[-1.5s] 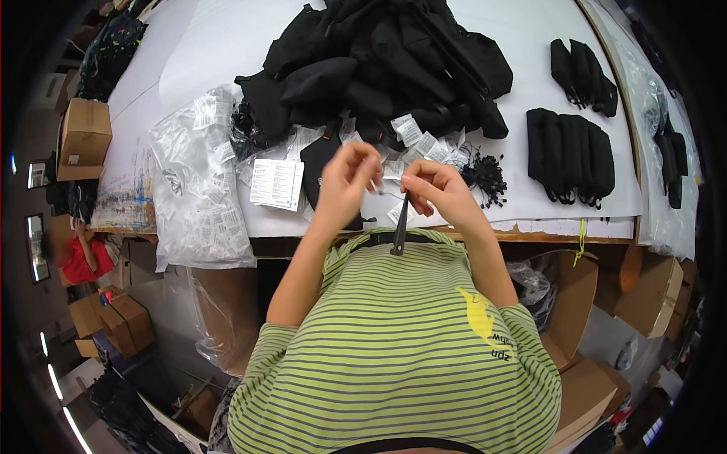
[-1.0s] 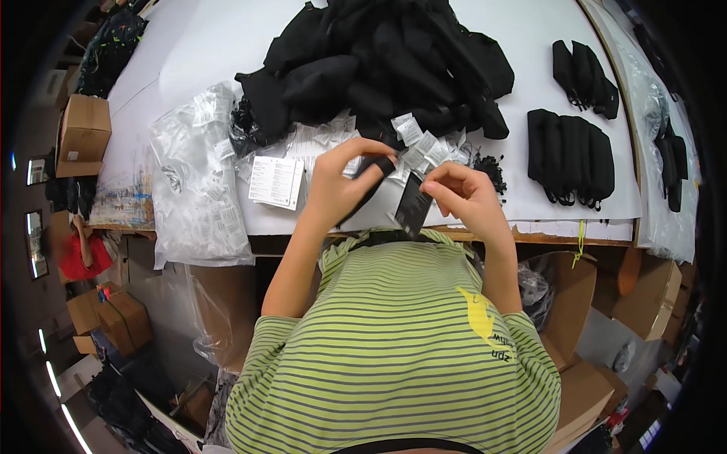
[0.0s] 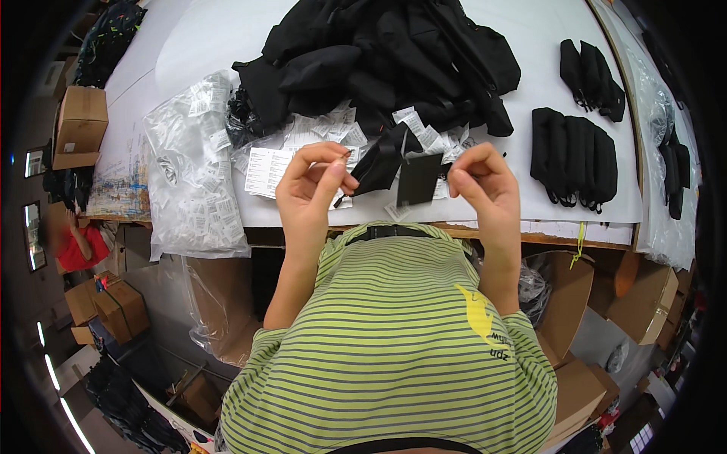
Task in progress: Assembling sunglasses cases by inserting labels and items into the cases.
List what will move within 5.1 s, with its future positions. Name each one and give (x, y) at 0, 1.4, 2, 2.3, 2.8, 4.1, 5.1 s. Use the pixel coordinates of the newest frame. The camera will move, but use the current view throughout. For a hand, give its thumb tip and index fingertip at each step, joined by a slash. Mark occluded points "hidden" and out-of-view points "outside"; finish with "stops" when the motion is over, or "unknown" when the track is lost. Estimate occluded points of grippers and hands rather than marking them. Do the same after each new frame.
black zippered sunglasses case: (378, 162) (398, 159) (406, 160) (417, 171) (418, 166) (385, 221) (389, 226)
black and white hang tag: (419, 178) (417, 188) (429, 187) (442, 205) (465, 203) (493, 176) (431, 169)
left hand: (344, 165)/(343, 157) (402, 201)/(398, 195) (392, 188)/(385, 172) (394, 176)/(394, 162) (398, 173)/(398, 161) (365, 235)/(360, 226) (372, 238)/(364, 228)
right hand: (453, 174)/(456, 168) (414, 191)/(422, 194) (449, 170)/(455, 182) (478, 177)/(479, 188) (498, 182)/(493, 178) (514, 171)/(499, 167) (453, 160)/(439, 182)

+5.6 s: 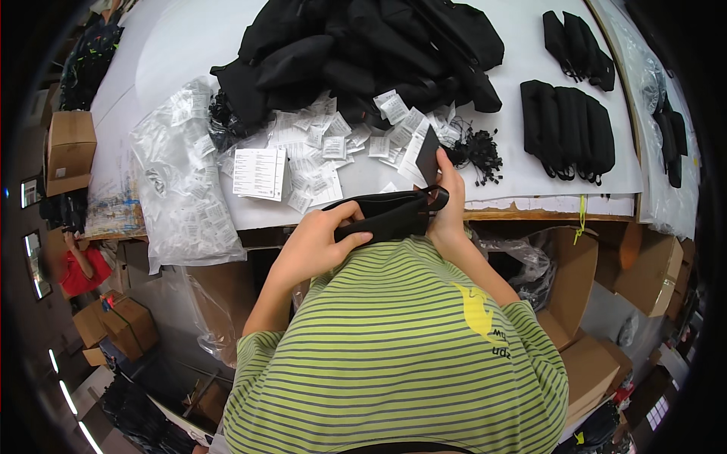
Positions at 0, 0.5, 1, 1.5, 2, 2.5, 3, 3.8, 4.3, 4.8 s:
black zippered sunglasses case: (381, 216) (373, 201) (381, 193) (388, 198) (379, 189) (376, 208) (376, 201) (363, 167) (334, 128) (387, 165)
black and white hang tag: (421, 153) (409, 135) (452, 118) (420, 121) (478, 107) hidden hidden hidden hidden hidden
left hand: (369, 238)/(358, 227) (365, 224)/(349, 218) (371, 213)/(359, 206) (375, 202)/(364, 193) (365, 209)/(359, 196) (374, 225)/(371, 211) (325, 141)/(317, 129) (299, 128)/(290, 126) (345, 133)/(333, 113) (396, 164)/(394, 144)
right hand: (440, 151)/(425, 166) (437, 133)/(413, 148) (470, 110)/(454, 122) (436, 111)/(439, 141) (493, 95)/(483, 104) (395, 211)/(407, 198) (412, 222)/(418, 208) (406, 193)/(410, 183) (411, 142)/(410, 151) (428, 99)/(430, 85)

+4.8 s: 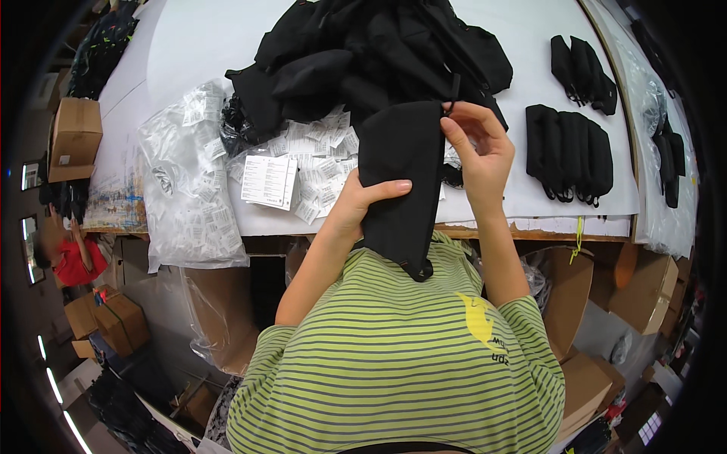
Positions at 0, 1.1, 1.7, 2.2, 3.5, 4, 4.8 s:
black zippered sunglasses case: (400, 182) (365, 142) (399, 203) (410, 219) (609, 165) stops
black and white hang tag: hidden hidden hidden (270, 179) (259, 176) (252, 166) (330, 177)
thin black tag string: hidden hidden hidden hidden hidden (441, 177) (477, 168)
left hand: (408, 181)/(406, 161) (348, 135)/(363, 129) (369, 215)/(370, 172) (379, 212)/(384, 201) (271, 184)/(243, 163) (252, 179)/(224, 159) (335, 186)/(316, 160)
right hand: (444, 121)/(446, 108) (405, 203)/(399, 171) (445, 205)/(441, 176) (449, 200)/(443, 184) (609, 192)/(616, 171) (444, 181)/(445, 178) (485, 168)/(482, 165)

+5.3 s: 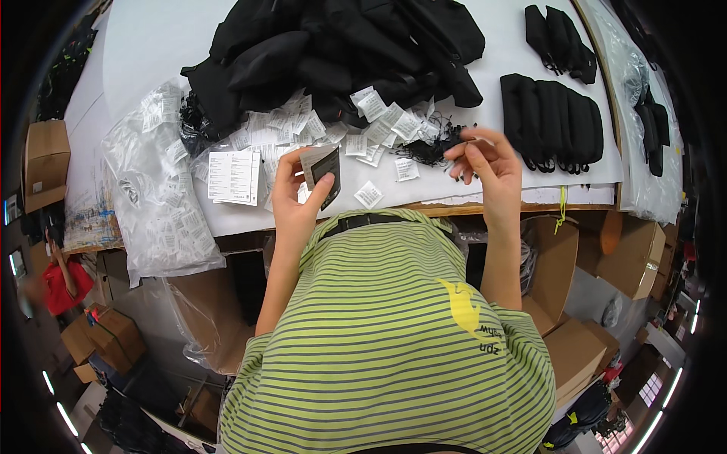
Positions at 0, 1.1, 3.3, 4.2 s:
black and white hang tag: (321, 174) (376, 188) (378, 207) (376, 155)
thin black tag string: (463, 157) (404, 162) (378, 167) (398, 169)
left hand: (330, 177)/(313, 152) (391, 176)/(394, 168) (372, 164)/(369, 165) (338, 139)/(341, 139)
right hand: (469, 146)/(463, 133) (415, 161)/(412, 153) (385, 172)/(386, 174) (392, 153)/(391, 153)

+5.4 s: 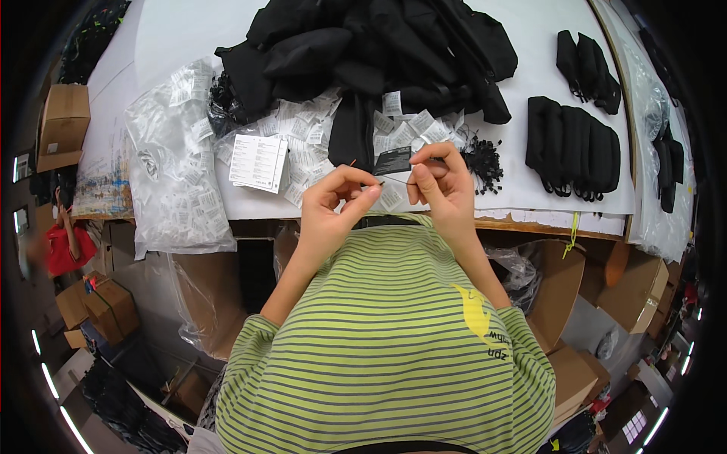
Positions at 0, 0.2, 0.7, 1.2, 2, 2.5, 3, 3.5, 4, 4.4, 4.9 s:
black zippered sunglasses case: (352, 134) (352, 134) (352, 134) (352, 134) (413, 162) (380, 199) (380, 202) (381, 224) (380, 227) (361, 208) (392, 214)
black and white hang tag: (393, 162) (396, 153) (398, 143) (398, 140) hidden hidden hidden hidden (440, 215) (483, 200) (479, 143)
thin black tag string: (395, 182) (398, 179) (402, 193) (397, 200) hidden hidden hidden hidden hidden hidden hidden
left hand: (375, 191)/(371, 186) (382, 193)/(380, 191) (392, 197)/(387, 197) (398, 207)/(390, 197) (376, 151)/(385, 146) (369, 220)/(385, 212) (370, 225)/(382, 215) (361, 255)/(375, 243) (358, 254)/(375, 245) (341, 225)/(342, 215) (371, 245)/(370, 232)
right hand: (412, 170)/(412, 163) (412, 170)/(412, 162) (408, 188)/(410, 174) (402, 199)/(402, 185) (445, 171)/(445, 166) (412, 220)/(412, 210) (409, 226)/(407, 217) (413, 226)/(409, 210) (441, 244)/(429, 209) (463, 216)/(469, 191) (487, 136)/(467, 142)

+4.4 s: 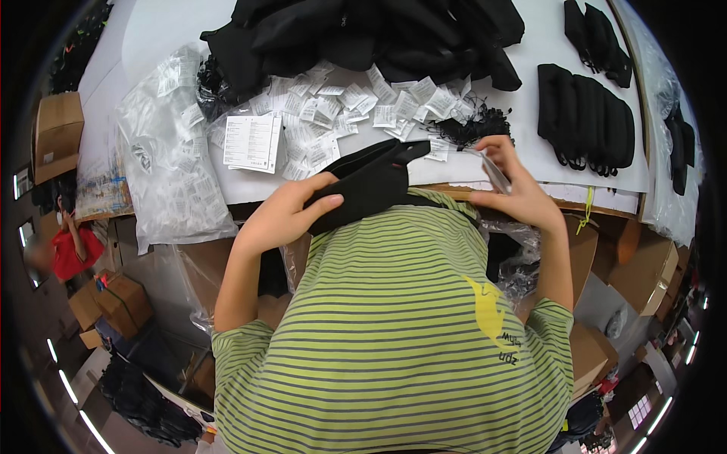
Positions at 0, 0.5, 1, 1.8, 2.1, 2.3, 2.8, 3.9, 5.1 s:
black zippered sunglasses case: (361, 184) (392, 190) (389, 190) (393, 178) (394, 170) (393, 169) (366, 128) (390, 150) (361, 128)
black and white hang tag: (495, 173) (489, 111) (473, 109) hidden hidden hidden hidden hidden hidden
small white desiccant packet: hidden hidden hidden hidden hidden (314, 110) (389, 134) hidden hidden
left hand: (342, 203)/(343, 193) (375, 224)/(373, 210) (374, 226)/(373, 213) (390, 192)/(392, 184) (350, 122)/(339, 115) (325, 108)/(314, 104) (320, 126)/(302, 88) (393, 132)/(397, 122) (358, 110)/(372, 100)
right hand: (474, 190)/(480, 163) (497, 104)/(476, 110) (479, 101)/(465, 114) (403, 174)/(411, 165) (414, 201)/(427, 182) (418, 197)/(430, 183) (407, 170)/(420, 160) (439, 101)/(450, 99) (396, 182)/(407, 173)

